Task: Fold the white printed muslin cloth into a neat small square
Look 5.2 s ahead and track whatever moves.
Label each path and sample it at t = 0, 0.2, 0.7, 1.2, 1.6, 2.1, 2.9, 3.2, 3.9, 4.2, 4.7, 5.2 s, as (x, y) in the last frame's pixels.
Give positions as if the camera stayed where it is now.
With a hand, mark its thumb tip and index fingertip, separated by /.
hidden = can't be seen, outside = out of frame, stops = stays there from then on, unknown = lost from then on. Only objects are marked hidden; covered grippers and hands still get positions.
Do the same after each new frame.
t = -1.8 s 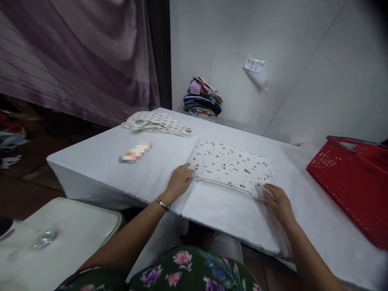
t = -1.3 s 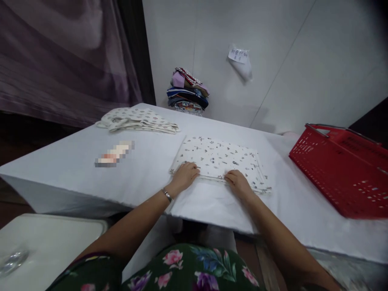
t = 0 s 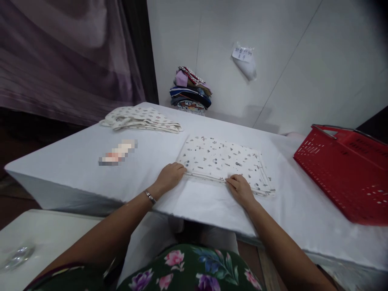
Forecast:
left hand: (183, 173)/(186, 172) (180, 173)/(184, 171) (178, 170)/(183, 169) (175, 174)/(182, 171) (180, 173)/(183, 170) (191, 176)/(190, 166) (197, 171)/(197, 160) stops
right hand: (228, 183)/(225, 181) (228, 183)/(224, 180) (228, 183)/(224, 181) (227, 183)/(224, 182) (218, 188)/(215, 176) (210, 189)/(210, 174) (251, 171)/(251, 167) (266, 162)/(262, 162) (261, 160)/(261, 162) (264, 170)/(267, 174) (270, 184)/(276, 191) (270, 183)/(277, 190)

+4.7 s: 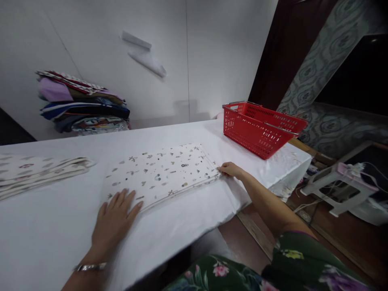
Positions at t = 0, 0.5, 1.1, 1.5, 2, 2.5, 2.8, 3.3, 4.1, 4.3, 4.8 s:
left hand: (136, 206)/(133, 193) (137, 207)/(134, 195) (139, 207)/(134, 195) (139, 206)/(134, 195) (139, 207)/(135, 196) (139, 206)/(135, 195) (138, 207)/(135, 196) (139, 207)/(135, 196) (137, 208)/(134, 197) (133, 208)/(131, 198) (130, 210)/(128, 200)
right hand: (216, 169)/(222, 172) (216, 169)/(222, 171) (216, 170)/(222, 173) (214, 174)/(222, 175) (217, 169)/(221, 170) (214, 174)/(221, 175) (212, 176)/(220, 174) (213, 172)/(218, 170) (216, 176)/(219, 175) stops

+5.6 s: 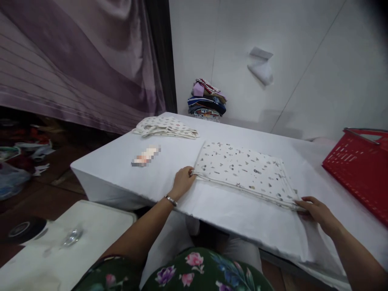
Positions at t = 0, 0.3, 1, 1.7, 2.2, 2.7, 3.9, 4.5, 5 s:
white printed muslin cloth: (242, 171) (243, 171) (242, 172) (244, 174) (244, 173) (242, 171) (235, 172) stops
left hand: (195, 174)/(194, 170) (195, 175)/(195, 169) (192, 176)/(189, 161) (187, 179)/(191, 174) (191, 173)/(190, 178) (189, 174)/(187, 176) (210, 166)/(209, 158) (209, 168)/(209, 159) (209, 144)/(205, 143)
right hand: (293, 201)/(298, 200) (293, 200)/(298, 200) (294, 203)/(298, 202) (300, 208)/(300, 203) (298, 202)/(299, 204) (292, 202)/(297, 204) (277, 160)/(280, 159) (275, 157)/(276, 157) (276, 157)/(276, 159)

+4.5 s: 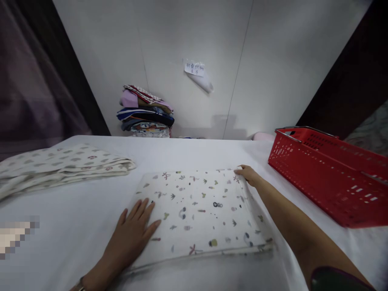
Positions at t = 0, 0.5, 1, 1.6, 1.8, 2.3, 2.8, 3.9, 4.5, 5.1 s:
white printed muslin cloth: (195, 212) (196, 211) (195, 204) (189, 202) (188, 200) (186, 197) (192, 198) stops
left hand: (154, 223)/(154, 205) (149, 182)/(146, 179) (151, 169)/(146, 169) (163, 180)/(157, 170) (162, 180)/(157, 171) (159, 209)/(157, 191) (145, 251)/(150, 228) (141, 250)/(147, 231) stops
right hand: (233, 172)/(234, 170) (234, 171)/(234, 172) (231, 165)/(231, 162) (213, 172)/(213, 164) (211, 174)/(213, 166) (222, 195)/(222, 184) (258, 201)/(260, 208) (254, 215)/(256, 216) (259, 214)/(260, 217) (256, 212)/(260, 215)

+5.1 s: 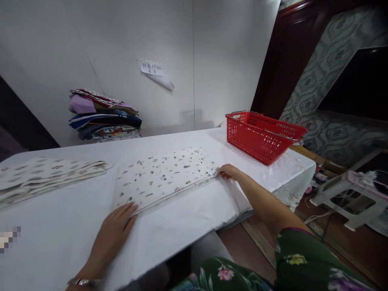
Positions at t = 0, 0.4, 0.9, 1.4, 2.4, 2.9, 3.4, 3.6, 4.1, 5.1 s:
white printed muslin cloth: (168, 175) (168, 175) (168, 175) (168, 175) (168, 177) (167, 177) (170, 176) (171, 176) (175, 177) (170, 178)
left hand: (136, 217)/(137, 206) (135, 217)/(137, 207) (135, 217)/(137, 208) (130, 215)/(132, 209) (128, 220)/(133, 210) (129, 221)/(134, 211) (128, 222)/(135, 211) (128, 223)/(135, 211) (128, 226)/(138, 214) (147, 190)/(141, 185)
right hand: (217, 171)/(219, 172) (216, 171)/(219, 171) (220, 169)/(219, 171) (218, 170)/(219, 172) (218, 171)/(219, 171) (215, 174)/(219, 173) (214, 174)/(217, 172) (218, 173)/(219, 171) (221, 172)/(220, 170) (194, 175)/(194, 168)

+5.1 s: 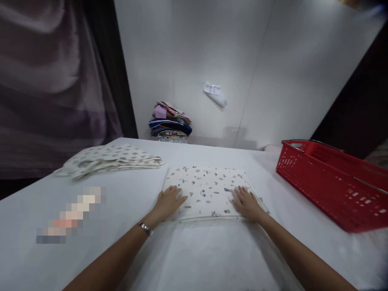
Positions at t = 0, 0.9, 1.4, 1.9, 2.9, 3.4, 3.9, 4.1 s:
left hand: (187, 196)/(183, 188) (182, 168)/(176, 164) (182, 166)/(178, 169) (186, 168)/(182, 162) (181, 191)/(179, 183) (188, 220)/(190, 217) (188, 219)/(189, 218) (188, 217)/(189, 218)
right hand: (233, 199)/(233, 190) (238, 169)/(242, 171) (239, 167)/(241, 168) (236, 167)/(238, 163) (240, 192)/(241, 185) (224, 214)/(218, 212) stops

